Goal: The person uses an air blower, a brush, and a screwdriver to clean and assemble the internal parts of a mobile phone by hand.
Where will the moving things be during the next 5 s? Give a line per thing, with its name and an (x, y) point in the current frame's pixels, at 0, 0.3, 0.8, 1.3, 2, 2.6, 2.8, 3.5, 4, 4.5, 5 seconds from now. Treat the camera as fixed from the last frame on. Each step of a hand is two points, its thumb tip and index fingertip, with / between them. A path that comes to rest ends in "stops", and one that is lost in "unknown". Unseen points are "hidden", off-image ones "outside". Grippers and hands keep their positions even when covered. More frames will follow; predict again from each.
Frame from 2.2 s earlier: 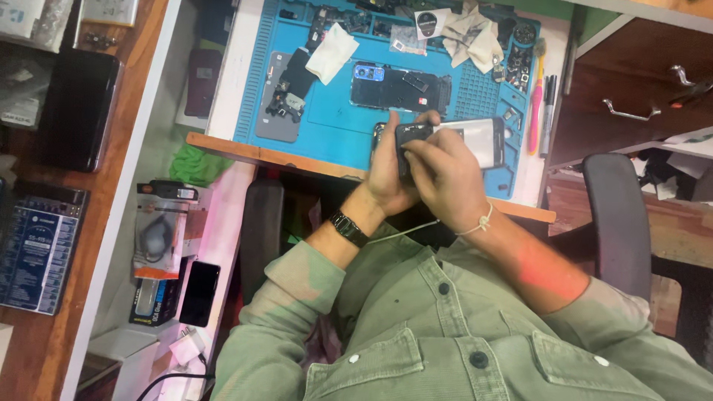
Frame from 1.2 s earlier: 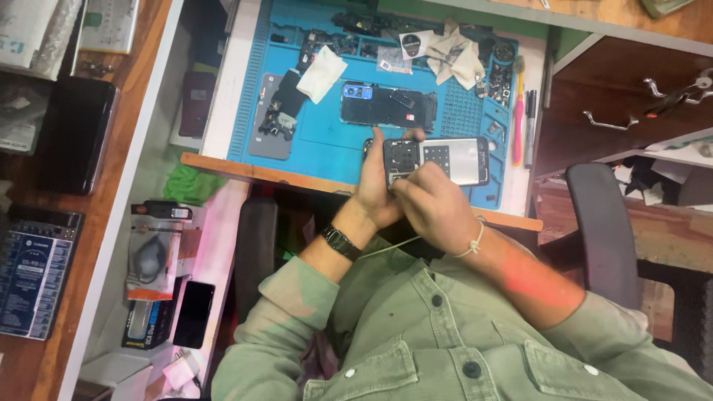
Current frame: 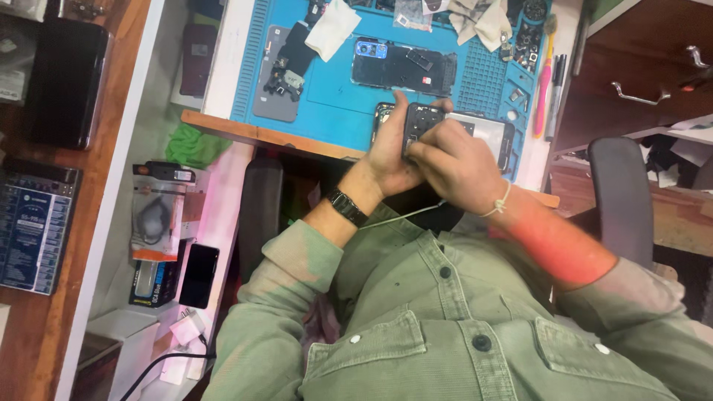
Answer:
opened phone frame with silver plate: (460, 136) (462, 135) (459, 135) (456, 136) (458, 137) (456, 141) (456, 140) (457, 138) (467, 137) (439, 151) (431, 158)
left hand: (396, 88)/(450, 106) (396, 88)/(451, 107) (398, 91)/(450, 111) (397, 90)/(450, 109) (398, 90)/(451, 108) (395, 93)/(447, 113) (394, 89)/(450, 109) (402, 92)/(452, 108) (417, 108)/(444, 111) (402, 96)/(454, 84) (411, 101)/(451, 92)
right hand: (421, 163)/(409, 150) (427, 166)/(416, 152) (428, 165)/(419, 152) (421, 165)/(415, 150) (416, 162)/(408, 148) (414, 154)/(411, 141) (412, 160)/(410, 148) (412, 136)/(413, 126) (550, 109)/(544, 107) (479, 99)/(480, 93) (435, 103)/(439, 93)

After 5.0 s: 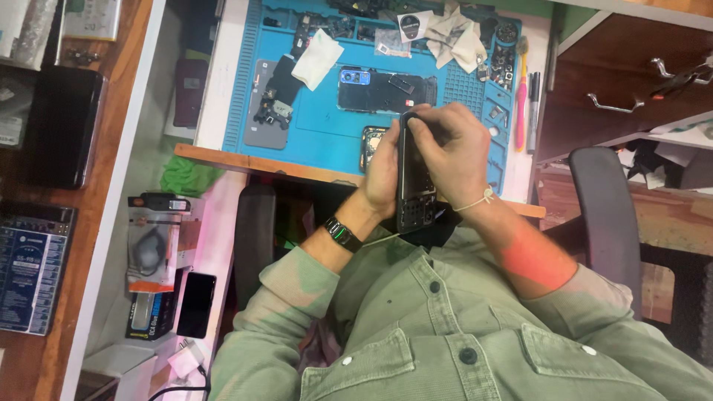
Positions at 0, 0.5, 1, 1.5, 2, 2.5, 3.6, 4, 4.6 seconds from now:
opened phone frame with silver plate: (416, 174) (415, 177) (418, 178) (416, 176) (414, 174) (414, 169) (400, 167) stops
left hand: (393, 121)/(430, 111) (395, 123)/(444, 125) (396, 123)/(443, 128) (394, 123)/(441, 125) (391, 118)/(427, 110) (380, 114)/(424, 112) (359, 115)/(400, 106) (362, 115)/(408, 104) (353, 115)/(420, 110)
right hand: (414, 123)/(418, 113) (414, 122)/(416, 109) (415, 122)/(419, 112) (418, 122)/(418, 109) (406, 158)/(407, 145) (405, 189)/(399, 175) (407, 236)/(396, 224) (452, 230)/(439, 219) (426, 242)/(432, 230)

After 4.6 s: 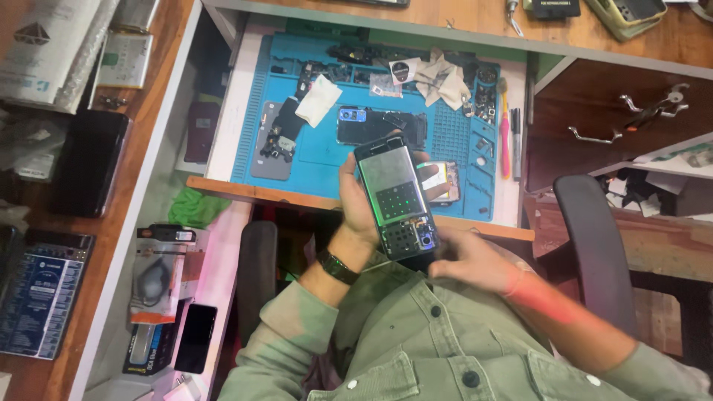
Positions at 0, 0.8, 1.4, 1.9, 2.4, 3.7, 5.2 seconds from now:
opened phone frame with silver plate: (396, 197) (427, 180) (419, 171) (417, 175) (416, 173) (419, 180) (350, 128)
left hand: (351, 150)/(412, 145) (360, 147)/(412, 153) (360, 148)/(405, 144) (359, 146)/(403, 146) (355, 144)/(398, 147) (355, 145)/(403, 151) (276, 127)/(321, 110)
right hand: (424, 267)/(430, 256) (493, 163)/(484, 150) (382, 173)/(382, 160) (381, 197)/(374, 184) (383, 208)/(376, 194) (498, 316)/(513, 304) (606, 53)/(614, 49)

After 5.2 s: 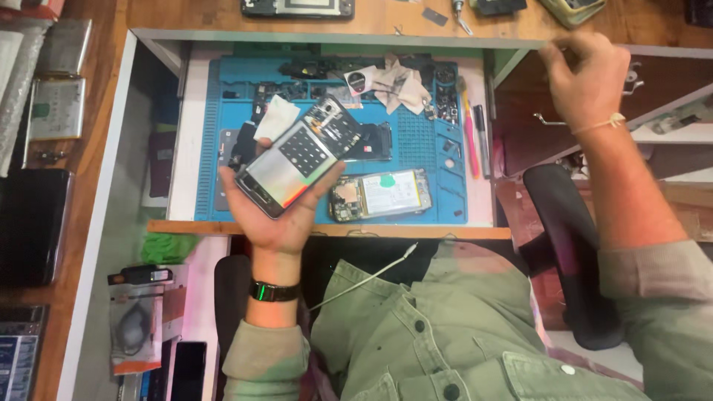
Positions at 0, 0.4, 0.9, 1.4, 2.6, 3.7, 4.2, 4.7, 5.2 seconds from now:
opened phone frame with silver plate: (299, 156) (253, 152) (284, 158) (378, 189) (387, 193) (522, 222) (403, 247) (400, 252) (388, 235)
red-handled brush: hidden hidden hidden outside (376, 252) (630, 157) (553, 201) (581, 225) (451, 286)
left hand: (219, 167)/(264, 143) (173, 178)/(213, 143) (206, 174)/(246, 146) (302, 168)/(361, 161) (306, 168)/(370, 167) (425, 302)/(444, 284) (376, 196)/(438, 211) (374, 203)/(435, 216) (353, 186)/(414, 189)
right hand: (545, 47)/(553, 42) (622, 59)/(625, 52) unknown

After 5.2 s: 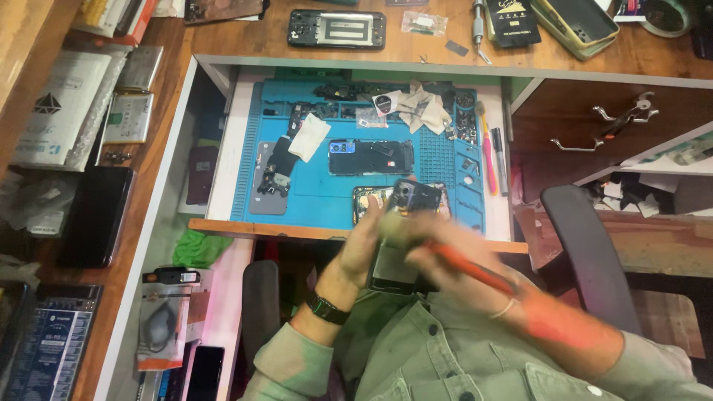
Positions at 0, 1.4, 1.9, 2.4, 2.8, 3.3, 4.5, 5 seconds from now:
opened phone frame with silver plate: (401, 236) (361, 209) (297, 196) (297, 200) (322, 198) (349, 207) (354, 205) (358, 205)
red-handled brush: (451, 256) (606, 61) (628, 41) (653, 20) stops
gray precision screwdriver: (478, 27) (478, 27) (478, 27) (478, 27) (478, 27) (478, 8) (412, 97) (479, 8)
left hand: (370, 190)/(426, 195) (320, 176)/(373, 161) (244, 180)/(285, 153) (244, 186)/(283, 155) (273, 178)/(314, 153) (299, 175)/(335, 147) (306, 169)/(339, 148) (313, 168)/(345, 149)
right hand: (409, 268)/(406, 253) (592, 76)/(606, 71) unknown

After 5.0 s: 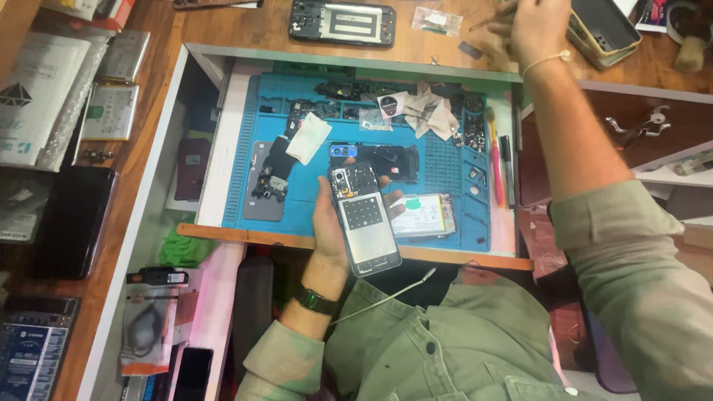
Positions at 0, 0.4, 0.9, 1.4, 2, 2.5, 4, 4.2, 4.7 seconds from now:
opened phone frame with silver plate: (365, 218) (360, 218) (359, 220) (359, 222) (372, 235) (372, 235) (376, 243) stops
gray precision screwdriver: (504, 10) (511, 36) (388, 111) (385, 116) (396, 125) (392, 139) (388, 166) (392, 165) (410, 152)
left hand: (319, 177)/(354, 158) (311, 179)/(345, 158) (309, 182)/(343, 161) (313, 180)/(343, 162) (349, 183)/(356, 178) (361, 182)/(367, 177) (373, 188)/(383, 187) (373, 188)/(385, 186) (378, 190)/(392, 188)
right hand: outside/(512, 1) (486, 49)/(503, 36) (380, 127)/(402, 79) (376, 135)/(394, 87) (391, 142)/(414, 91) (387, 155)/(412, 104) (386, 187)/(403, 143) (388, 187)/(406, 141) (400, 172)/(437, 122)

